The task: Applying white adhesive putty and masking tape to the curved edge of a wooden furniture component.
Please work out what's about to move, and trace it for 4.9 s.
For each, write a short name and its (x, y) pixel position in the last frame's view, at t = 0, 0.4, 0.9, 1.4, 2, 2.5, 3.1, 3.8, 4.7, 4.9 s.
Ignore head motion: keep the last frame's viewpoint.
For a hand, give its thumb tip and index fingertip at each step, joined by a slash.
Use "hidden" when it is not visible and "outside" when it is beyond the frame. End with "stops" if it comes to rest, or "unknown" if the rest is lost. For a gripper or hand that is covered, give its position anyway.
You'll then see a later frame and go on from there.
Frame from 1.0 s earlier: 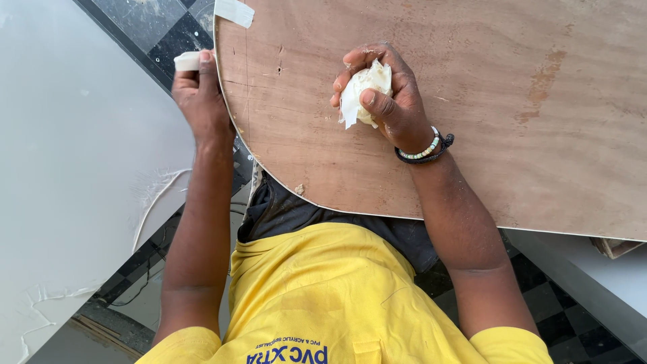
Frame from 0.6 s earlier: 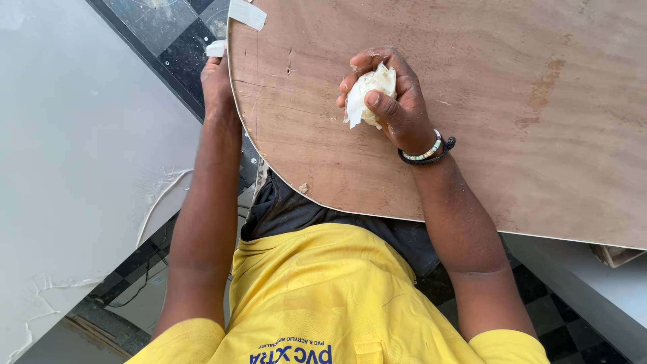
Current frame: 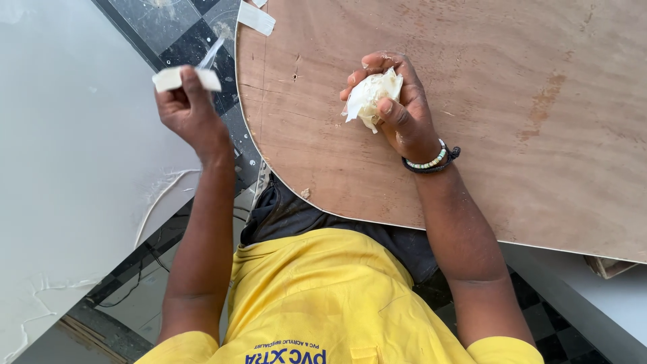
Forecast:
crumpled wad of masking tape: (372, 97) (373, 92) (371, 88) (357, 85) (378, 103) (395, 99) stops
strip of white masking tape: (187, 79) (347, 80) (335, 100) hidden hidden hidden hidden hidden hidden hidden
left hand: (190, 71)/(194, 74) (350, 73)/(339, 73) (354, 101)/(350, 81) (367, 110)/(351, 64) (351, 96)/(362, 91) (257, 31)/(258, 11) (263, 36)/(273, 24) (267, 35)/(273, 23) (273, 23)/(269, 24) (278, 28)/(272, 23)
right hand: (383, 105)/(369, 63) (369, 107)/(366, 50) (359, 111)/(374, 35) (412, 96)/(354, 55) (353, 134)/(371, 50) (373, 98)/(382, 75) (375, 98)/(382, 71) stops

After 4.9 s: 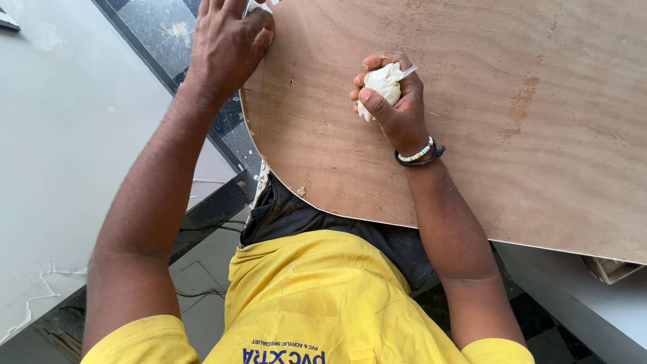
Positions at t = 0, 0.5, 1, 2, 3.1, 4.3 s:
strip of white masking tape: hidden (260, 32) (246, 24) (217, 8) (231, 10) (281, 41)
left hand: (267, 32)/(261, 27) (260, 25)/(259, 20) (262, 25)/(262, 22) (246, 15)/(236, 18) (249, 30)/(260, 35) (289, 38)/(276, 35)
right hand: (362, 91)/(370, 65) (362, 87)/(369, 62) (366, 84)/(372, 59) (366, 83)/(372, 56) (364, 76)/(372, 49) (377, 96)/(377, 63)

